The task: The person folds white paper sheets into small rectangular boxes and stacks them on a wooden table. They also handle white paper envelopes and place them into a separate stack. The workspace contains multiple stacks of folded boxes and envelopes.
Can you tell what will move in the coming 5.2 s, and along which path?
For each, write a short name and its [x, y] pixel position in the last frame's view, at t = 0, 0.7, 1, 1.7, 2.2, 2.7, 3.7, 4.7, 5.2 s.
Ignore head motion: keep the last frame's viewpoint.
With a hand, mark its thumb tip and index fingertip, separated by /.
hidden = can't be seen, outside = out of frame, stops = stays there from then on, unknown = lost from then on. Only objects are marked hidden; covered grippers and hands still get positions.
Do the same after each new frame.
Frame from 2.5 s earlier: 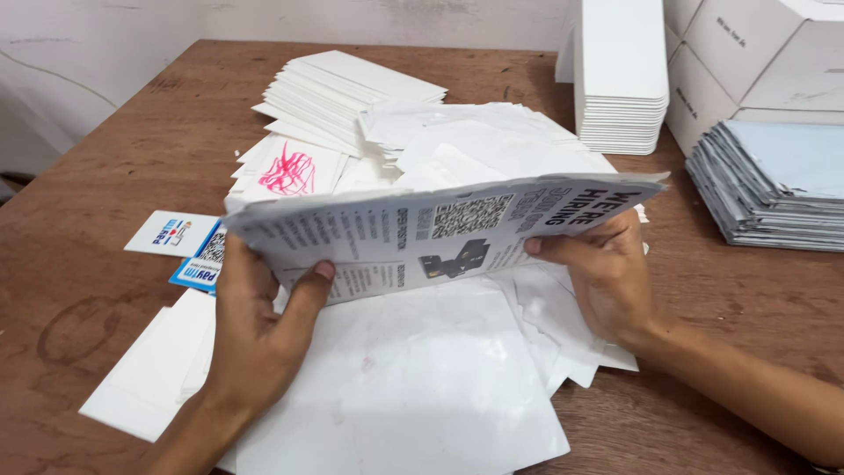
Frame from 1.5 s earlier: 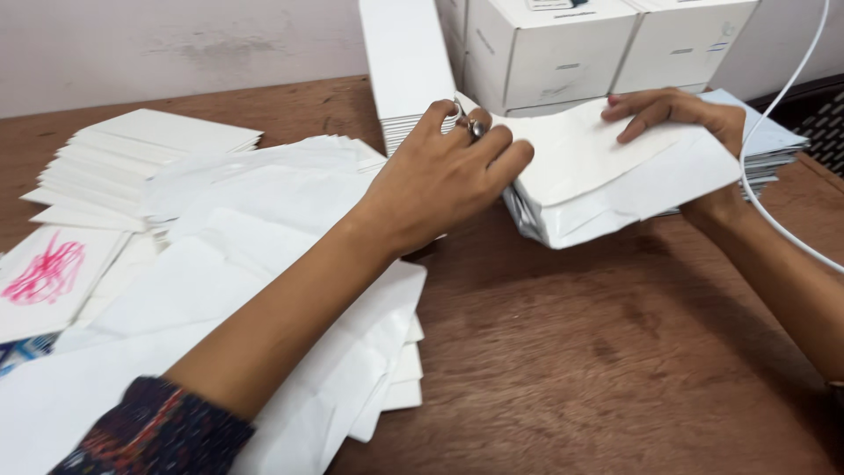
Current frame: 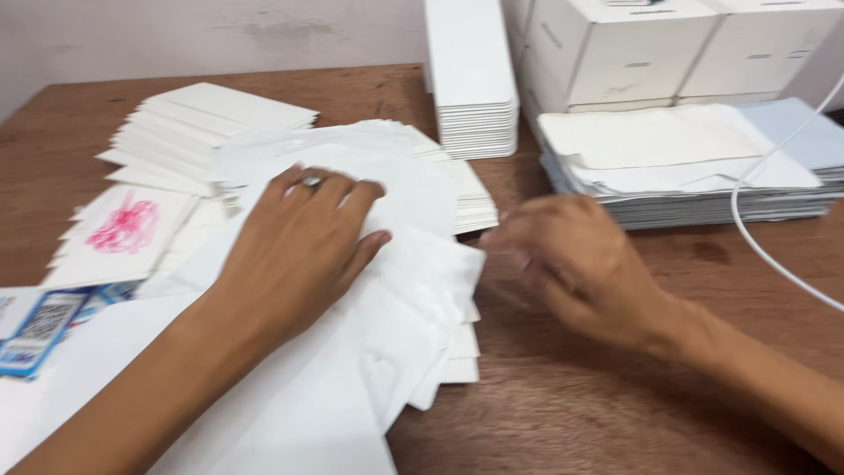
bundle of creased white sheets: [224, 409] [241, 412] [228, 377] [220, 345] [236, 330] [216, 318] [249, 280] [648, 144] [662, 142]
left hand: [382, 238]/[372, 193] [241, 463]/[161, 305] [151, 402]/outside [94, 360]/[57, 318] [129, 406]/[82, 332] [95, 384]/[95, 347] [131, 362]/[139, 335] [599, 160]/[540, 138] [615, 171]/[555, 160]
right hand: [518, 256]/[494, 241] [298, 418]/[313, 274] [328, 329]/[330, 266] [359, 315]/[364, 300] [352, 286]/[350, 269] [317, 312]/[324, 279] [320, 286]/[325, 270] [760, 135]/[768, 78] [765, 152]/[779, 102]

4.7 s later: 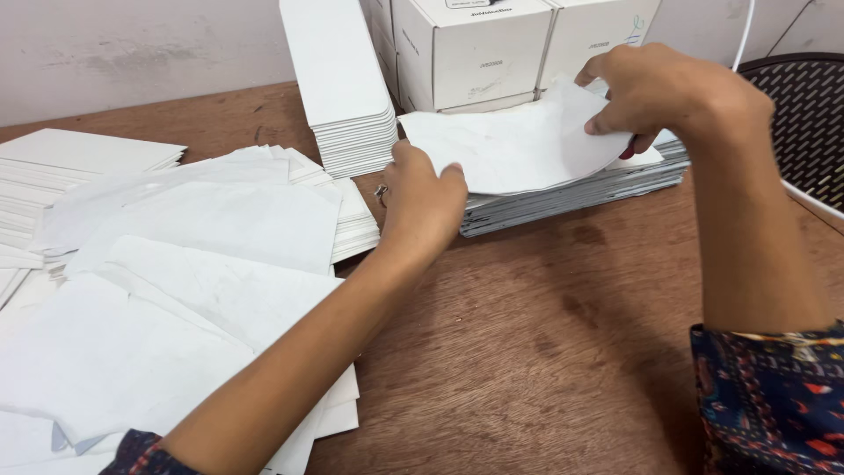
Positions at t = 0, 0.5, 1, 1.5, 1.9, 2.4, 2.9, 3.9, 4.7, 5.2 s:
bundle of creased white sheets: [514, 142] [532, 138] [537, 139] [522, 141] stops
bundle of white paper sheets: [46, 449] [46, 449] [46, 449] [46, 449] [46, 449] outside outside [35, 416] [70, 375] [85, 358]
left hand: [460, 166]/[408, 150] [480, 174]/[433, 168] [455, 144]/[419, 151] [411, 139]/[386, 161] [60, 463]/[64, 385] outside outside outside outside/[2, 392] outside/[21, 396]
right hand: [598, 126]/[598, 73] [613, 139]/[619, 93] [618, 118]/[628, 86] [555, 112]/[557, 66] [340, 355]/[363, 334] outside/[191, 454] [132, 339]/[162, 265] [208, 345]/[238, 357] [252, 357]/[249, 341] [279, 336]/[261, 326]

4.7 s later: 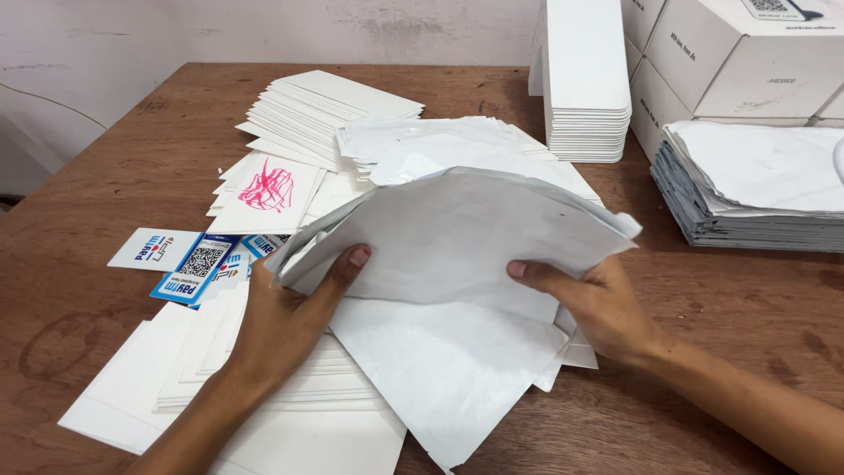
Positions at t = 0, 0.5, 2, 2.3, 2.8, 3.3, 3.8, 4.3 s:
bundle of white paper sheets: [455, 237] [454, 230] [705, 183] [821, 142] [784, 157] [817, 152] [804, 152] [807, 151]
left hand: [367, 257]/[364, 241] [374, 266]/[360, 250] [642, 189]/[640, 207] [732, 127]/[698, 140] [689, 151]/[638, 149] [782, 223]/[768, 135] [734, 182]/[773, 176] [734, 195]/[775, 185]
right hand: [521, 276]/[509, 264] [538, 268]/[523, 256] [794, 170]/[821, 115] outside outside outside outside outside

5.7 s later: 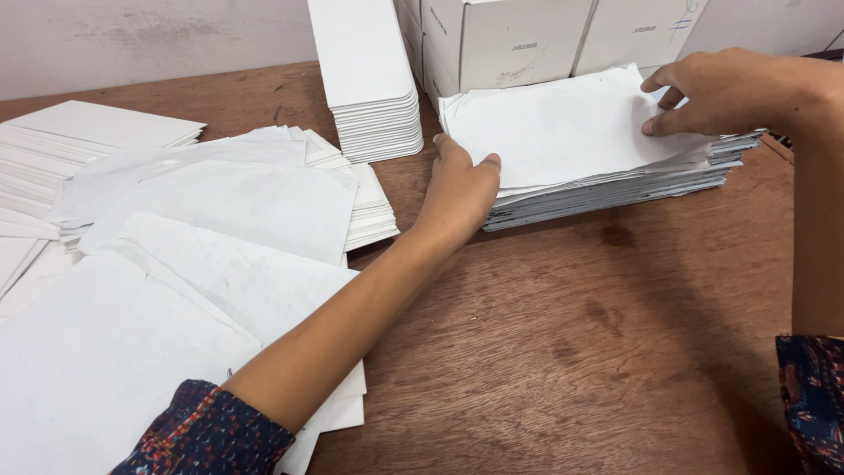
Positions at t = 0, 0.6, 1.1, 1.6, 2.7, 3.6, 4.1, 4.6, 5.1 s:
bundle of white paper sheets: [139, 323] [139, 323] [269, 365] [246, 376] [235, 392] [219, 309] [219, 296] [255, 291] [246, 275]
left hand: [493, 159]/[434, 140] [198, 262]/[217, 219] [55, 387]/outside outside outside outside outside outside outside
right hand: [658, 129]/[666, 83] [445, 239]/[395, 172] [224, 432]/[241, 326] [242, 417]/[244, 315] [213, 451]/[244, 319] [280, 370]/[292, 365] [297, 355]/[284, 336] [325, 341]/[321, 360] [325, 333]/[314, 278]

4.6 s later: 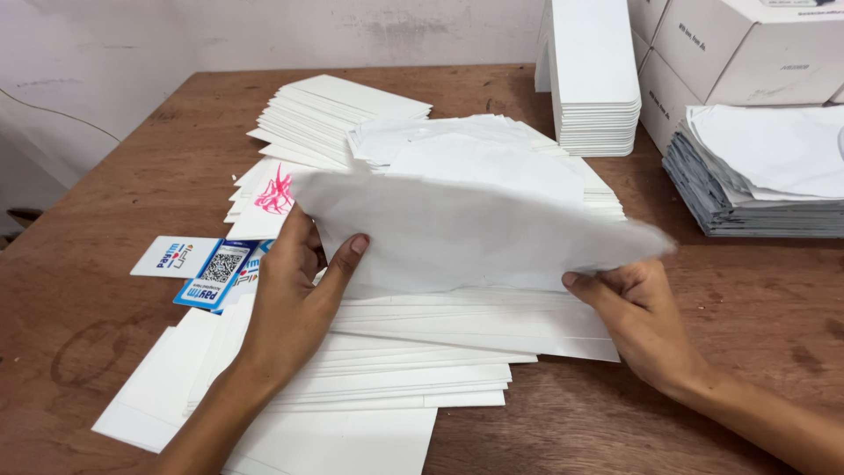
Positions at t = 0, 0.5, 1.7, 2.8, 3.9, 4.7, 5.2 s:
bundle of white paper sheets: [468, 237] [474, 221] outside outside [836, 143] [806, 154] [790, 150]
left hand: [366, 239]/[350, 210] [380, 243]/[362, 226] [753, 142]/[699, 109] outside/[712, 112] [804, 201]/[710, 129] [740, 235]/[716, 135] [714, 237]/[718, 134]
right hand: [573, 279]/[565, 295] [584, 271]/[577, 224] outside outside outside outside/[809, 117] outside/[803, 117]

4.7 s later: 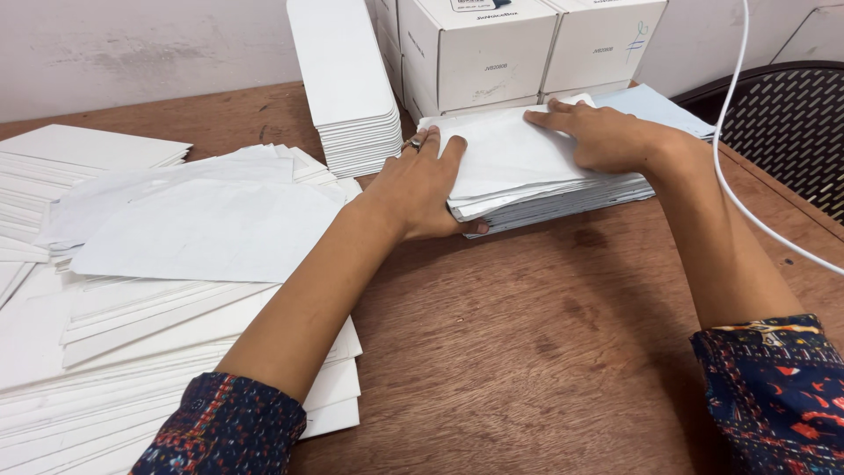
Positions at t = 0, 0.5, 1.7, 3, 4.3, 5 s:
bundle of white paper sheets: [521, 152] [508, 151] [488, 158] stops
loose bunch of white sheets: [198, 218] [198, 218] [216, 221] [213, 246] [231, 241] [206, 240]
left hand: [488, 239]/[453, 144] [469, 246]/[452, 143] [132, 221]/[82, 225] [120, 248]/[81, 233] [83, 249]/[68, 228] [79, 238]/[47, 215]
right hand: [579, 144]/[529, 112] [561, 132]/[523, 114] [227, 236]/[261, 197] [243, 274]/[240, 249] [258, 203]/[310, 182] [249, 198]/[274, 157]

